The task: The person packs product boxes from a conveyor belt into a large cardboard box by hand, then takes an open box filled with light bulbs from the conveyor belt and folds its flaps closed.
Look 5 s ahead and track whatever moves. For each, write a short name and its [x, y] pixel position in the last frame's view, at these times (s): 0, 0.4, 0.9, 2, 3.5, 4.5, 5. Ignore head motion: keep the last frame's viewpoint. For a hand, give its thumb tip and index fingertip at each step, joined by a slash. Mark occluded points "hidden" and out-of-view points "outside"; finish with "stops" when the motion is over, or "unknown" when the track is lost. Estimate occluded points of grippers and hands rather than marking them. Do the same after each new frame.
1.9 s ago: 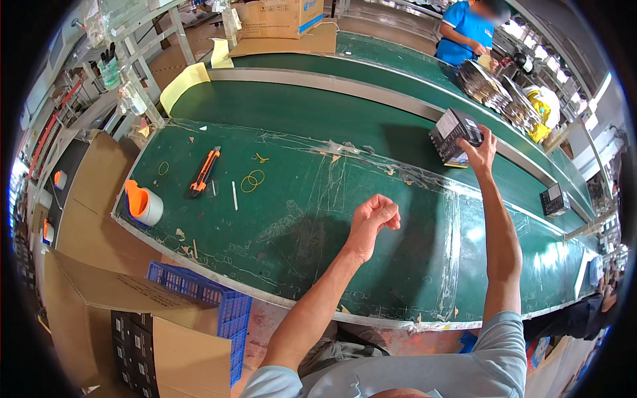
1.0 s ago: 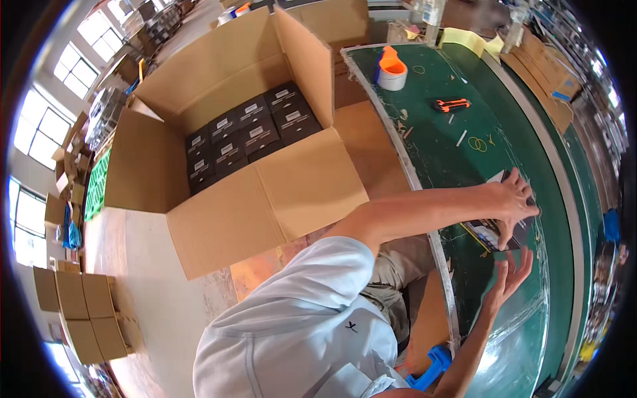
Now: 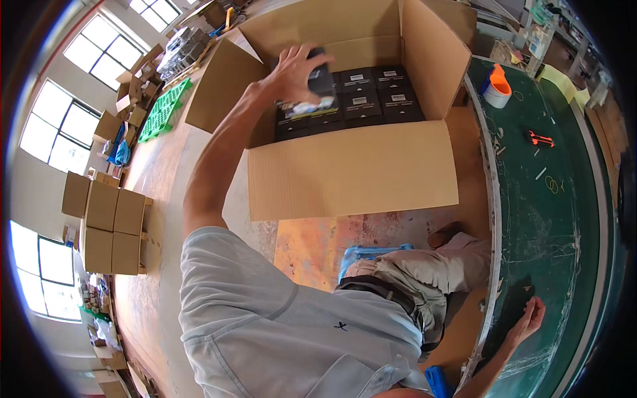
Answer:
black product box: [310, 90] [277, 130] stops
left hand: [312, 98]/[332, 60] [298, 124]/[296, 114] [319, 105]/[317, 90] [549, 281]/[539, 272] [543, 288]/[533, 278] [530, 302]/[527, 292] [531, 315]/[530, 307]
right hand: [533, 300]/[534, 298] [534, 301]/[534, 298] [532, 299]/[530, 299] [533, 287]/[531, 287] [530, 290]/[530, 290] unknown

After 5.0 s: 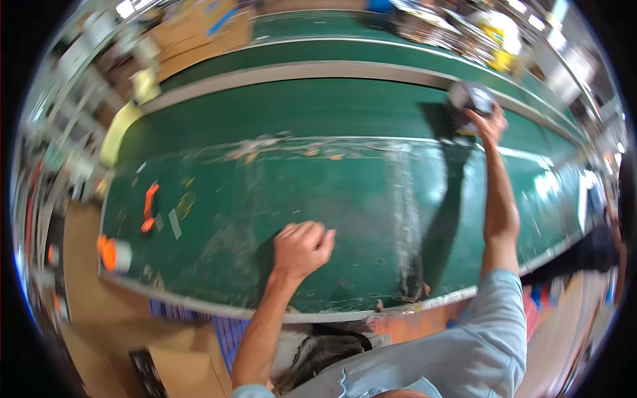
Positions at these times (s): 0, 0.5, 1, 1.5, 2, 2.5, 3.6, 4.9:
black product box: [471, 106] [322, 193] hidden outside outside [143, 391] hidden hidden
left hand: [332, 229]/[318, 241] [320, 221]/[264, 188] [222, 340]/[132, 308] outside [161, 396]/[152, 390] [143, 375]/[131, 368] [298, 222]/[326, 230] [315, 248]/[325, 252]
right hand: [471, 112]/[496, 103] [375, 161]/[377, 111] [233, 329]/[183, 364] [283, 314]/[251, 316] [287, 315]/[261, 313] [273, 283]/[266, 268] [292, 246]/[291, 258] [286, 274]/[293, 267]

